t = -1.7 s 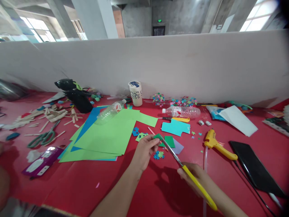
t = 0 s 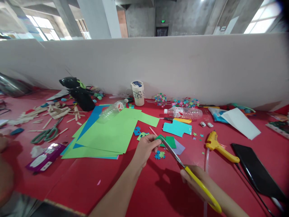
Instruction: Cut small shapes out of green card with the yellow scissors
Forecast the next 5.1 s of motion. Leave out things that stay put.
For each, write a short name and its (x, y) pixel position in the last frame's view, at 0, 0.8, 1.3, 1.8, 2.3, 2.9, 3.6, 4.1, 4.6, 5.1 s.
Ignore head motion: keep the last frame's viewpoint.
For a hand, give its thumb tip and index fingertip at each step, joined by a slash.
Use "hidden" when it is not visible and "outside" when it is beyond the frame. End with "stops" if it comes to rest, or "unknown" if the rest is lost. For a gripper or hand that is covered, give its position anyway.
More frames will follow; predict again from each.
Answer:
right hand: (179, 170)/(187, 182) (178, 171)/(188, 182) (178, 171)/(188, 181) (179, 171)/(187, 183) (179, 170)/(185, 182) (179, 167)/(184, 183) (177, 167)/(183, 182) (177, 167)/(184, 181) (175, 168)/(182, 181) (173, 171)/(181, 182)

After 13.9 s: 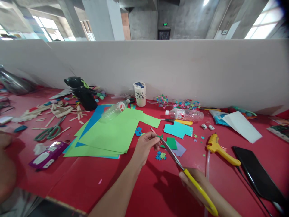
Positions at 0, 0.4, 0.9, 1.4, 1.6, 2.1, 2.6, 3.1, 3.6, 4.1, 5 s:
yellow-handled scissors: (186, 172) (187, 172) (187, 172) (187, 172) (186, 172) (187, 171) (185, 172) (185, 171) (184, 171) (196, 160) (195, 159)
small green card piece: (162, 137) (162, 139) (162, 139) (162, 139) (161, 139) (162, 138) (162, 138) (163, 138) (163, 138) (179, 161) (180, 161)
left hand: (159, 138)/(159, 140) (160, 139)/(159, 141) (160, 139)/(159, 141) (160, 139)/(159, 141) (159, 139)/(158, 140) (160, 139)/(160, 141) (161, 140)/(160, 142) (161, 139)/(160, 140) (161, 140)/(161, 141) (180, 163)/(178, 163) (176, 161)/(175, 163)
right hand: (175, 173)/(185, 185) (180, 173)/(185, 185) (178, 171)/(186, 185) (177, 173)/(187, 186) (177, 173)/(187, 185) (178, 172)/(184, 184) (175, 171)/(184, 185) (175, 171)/(184, 184) (175, 171)/(184, 182) (182, 162)/(185, 169) (182, 161)/(185, 165)

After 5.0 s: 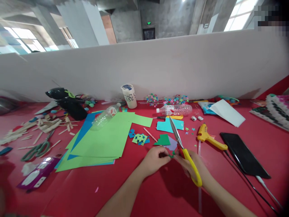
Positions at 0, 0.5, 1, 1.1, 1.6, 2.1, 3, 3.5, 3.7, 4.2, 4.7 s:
yellow-handled scissors: (185, 151) (188, 148) (187, 148) (187, 148) (193, 146) (178, 160) (179, 162) stops
small green card piece: (172, 156) (159, 155) stops
larger dark green card square: (164, 140) (164, 140) (163, 139) (167, 137) (176, 145) (149, 127) (156, 130) stops
left hand: (168, 156)/(168, 159) (149, 138)/(148, 141) (158, 145)/(159, 142) (161, 145)/(161, 142) (171, 151)/(169, 150) (150, 137)/(149, 138) (153, 138)/(151, 141) (152, 138)/(151, 142) stops
right hand: (173, 155)/(178, 159) (177, 152)/(182, 158) (176, 152)/(183, 158) (176, 150)/(183, 157) (181, 147)/(188, 157) (173, 169)/(182, 171) (173, 168)/(183, 174) (171, 164)/(179, 176) (171, 164)/(180, 176) (170, 166)/(181, 175) (172, 165)/(178, 178)

